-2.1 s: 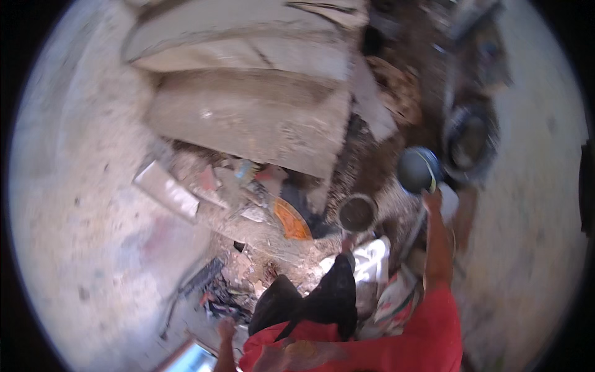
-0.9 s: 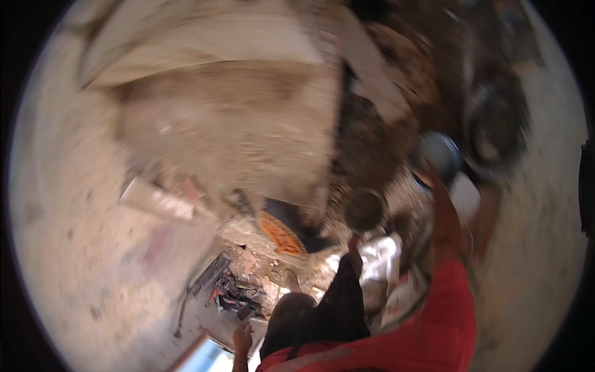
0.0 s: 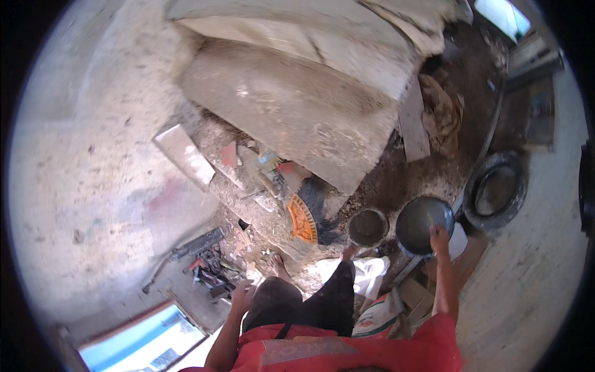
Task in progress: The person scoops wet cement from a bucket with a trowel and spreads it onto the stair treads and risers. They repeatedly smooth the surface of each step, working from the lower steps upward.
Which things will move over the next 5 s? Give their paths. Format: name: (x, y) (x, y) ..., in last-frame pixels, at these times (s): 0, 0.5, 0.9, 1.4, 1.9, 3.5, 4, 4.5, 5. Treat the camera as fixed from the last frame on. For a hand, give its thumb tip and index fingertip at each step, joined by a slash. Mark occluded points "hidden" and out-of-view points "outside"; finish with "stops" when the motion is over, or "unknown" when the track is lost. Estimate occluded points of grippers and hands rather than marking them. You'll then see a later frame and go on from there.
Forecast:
dark blue bucket with yellow handle: (424, 226) (376, 288) (308, 283) (294, 274) (302, 270) (301, 282) (300, 277) (309, 278) (309, 281)
left hand: (253, 287)/(252, 285) (337, 319)/(344, 305) (323, 251)/(334, 252) (276, 184)/(279, 188) (293, 182)/(300, 174) (316, 243)/(320, 244) (278, 167)/(298, 158) (329, 239)/(339, 247) (300, 207)/(316, 204)
right hand: (432, 226)/(432, 230) (410, 306)/(403, 307) (332, 328)/(320, 325) (286, 287)/(283, 291) (304, 281)/(303, 287) (295, 292)/(297, 299) (296, 286)/(298, 296) (304, 285)/(304, 294) (306, 289)/(303, 297)

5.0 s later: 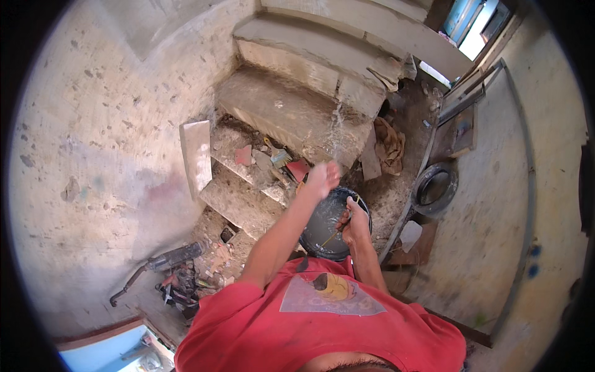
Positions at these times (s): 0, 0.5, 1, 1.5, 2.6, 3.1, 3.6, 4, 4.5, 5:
dark blue bucket with yellow handle: (333, 223) (332, 225) (339, 222) (379, 226) (373, 237) (370, 229) stops
gray cement-coated bucket: hidden hidden hidden (341, 223) (341, 223) (341, 223) (336, 236) (336, 230) (335, 234) (360, 215)
left hand: (330, 165)/(336, 165) (338, 207)/(345, 209) (290, 161)/(299, 157) (249, 306)/(249, 309) (264, 323)/(261, 328) (265, 303)/(269, 312) (275, 330)/(267, 329) (284, 318)/(275, 323) (260, 291)/(260, 296) (257, 259)/(257, 268)
right hand: (350, 197)/(347, 207) (349, 198)/(347, 207) (371, 201)/(367, 210) (397, 213)/(394, 220) (384, 250)/(381, 247) (355, 237)/(359, 236) (319, 242)/(318, 239) (340, 234)/(342, 235) (349, 224)/(353, 227) (380, 185)/(383, 193)

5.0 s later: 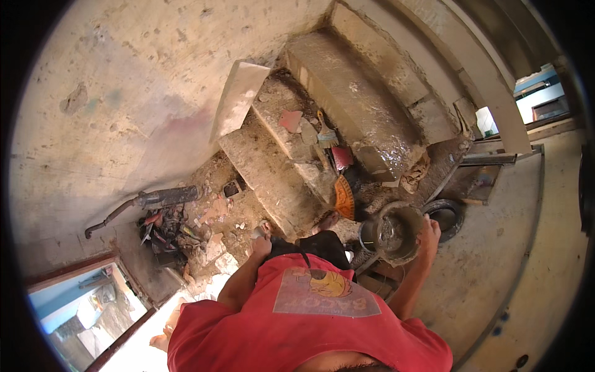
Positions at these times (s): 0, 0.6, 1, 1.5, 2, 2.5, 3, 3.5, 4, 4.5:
gray cement-coated bucket: (398, 232) (379, 179) (351, 154) (325, 125) (311, 128) (302, 128) (301, 125) (305, 126) (307, 131) (309, 134)
cement trowel with wooden handle: (312, 140) (312, 140) (312, 140) (314, 152) (316, 164) (317, 175) (342, 165) (322, 131) (310, 133) (313, 141)
left hand: (268, 233)/(263, 241) (274, 214)/(270, 220) (273, 188)/(261, 184) (320, 148)/(286, 131) (293, 128)/(286, 132) (293, 133)/(289, 131) (282, 122)/(280, 128) (286, 124)/(283, 126) (289, 126)/(285, 123) (291, 129)/(287, 125)
right hand: (426, 215)/(425, 222) (393, 164)/(392, 172) (356, 131)/(361, 141) (326, 98)/(329, 113) (329, 147)/(334, 145) (320, 168)/(327, 161) (357, 187)/(361, 185) (333, 142)/(338, 138) (322, 144)/(325, 143) (329, 152)/(332, 150)

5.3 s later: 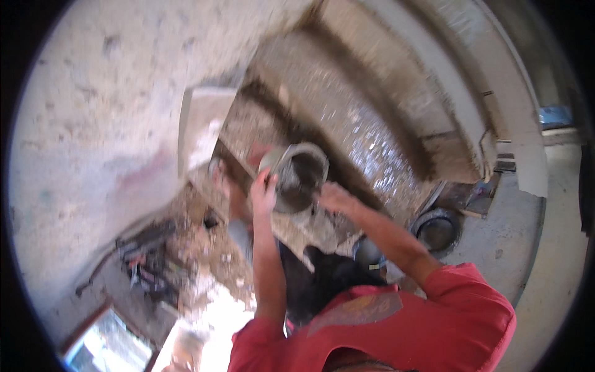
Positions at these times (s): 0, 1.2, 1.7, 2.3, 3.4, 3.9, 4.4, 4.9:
gray cement-coated bucket: (295, 177) (285, 172) (285, 171) stops
cement trowel with wooden handle: (303, 186) (314, 167) (374, 99) (389, 112) (311, 59) (311, 74) (373, 121) (303, 56)
left hand: (275, 176)/(269, 168) (251, 175)/(252, 172) (251, 174)/(251, 171) (251, 171)/(251, 170) (253, 167)/(254, 165) stops
right hand: (316, 193)/(325, 200) (339, 191)/(325, 193) (380, 134)/(388, 124) (391, 146)/(398, 138) (324, 69)/(331, 78) (325, 89)/(335, 92) (371, 137)/(371, 139) (313, 74)/(316, 82)

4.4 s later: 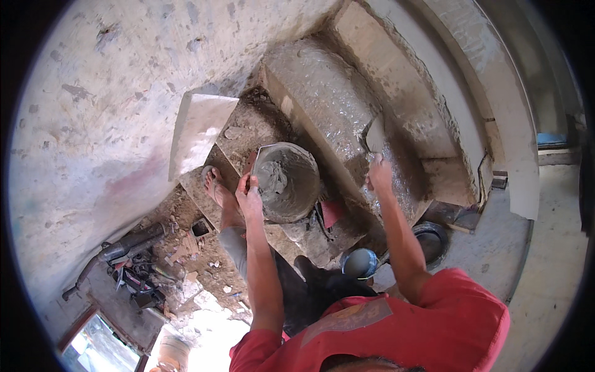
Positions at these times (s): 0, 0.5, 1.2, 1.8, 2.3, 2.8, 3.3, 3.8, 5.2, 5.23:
gray cement-coated bucket: (284, 181) (285, 182) (284, 182) (283, 181) (284, 182) (286, 183) (291, 190) (295, 193) (297, 198) (297, 198)
cement trowel with wooden handle: (375, 139) (311, 66) (351, 100) (342, 93) (323, 100) (366, 195) (306, 195) (294, 212) stops
left hand: (253, 176)/(252, 172) (251, 177)/(251, 174) (251, 177)/(251, 174) (253, 176)/(253, 172) (251, 177)/(252, 175) (256, 176)/(255, 172) (271, 182)/(269, 176) (279, 186)/(276, 178) (282, 195)/(278, 186) (283, 196)/(278, 187)
right hand: (372, 156)/(371, 157) (319, 86)/(321, 95) (348, 108)/(343, 118) (357, 105)/(363, 112) (337, 118)/(341, 122) (370, 222)/(378, 216) (315, 196)/(323, 196) (306, 215)/(312, 220) (315, 225)/(313, 218) (313, 227)/(312, 220)

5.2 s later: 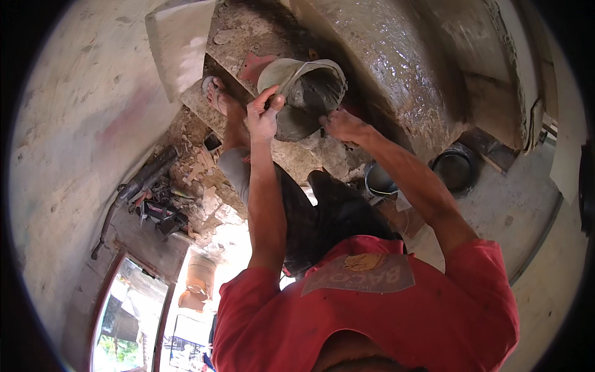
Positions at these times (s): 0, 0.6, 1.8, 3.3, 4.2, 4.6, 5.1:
gray cement-coated bucket: (302, 98) (300, 90) (287, 82) (291, 80) (283, 87) stops
cement trowel with wooden handle: (306, 117) (298, 117) (449, 102) (431, 94) (409, 87) (410, 71) (423, 56)
left hand: (283, 97)/(279, 86) (266, 87)/(262, 81) (241, 82)/(241, 76) (248, 74)/(248, 71) (359, 99)/(356, 70) (355, 100)/(357, 71) (356, 102)/(360, 74)
right hand: (327, 131)/(327, 122) (316, 130)/(320, 143) (447, 132)/(439, 137) (425, 111)/(419, 122) (408, 115)/(412, 117) (401, 86)/(401, 90) (422, 76)/(424, 81)

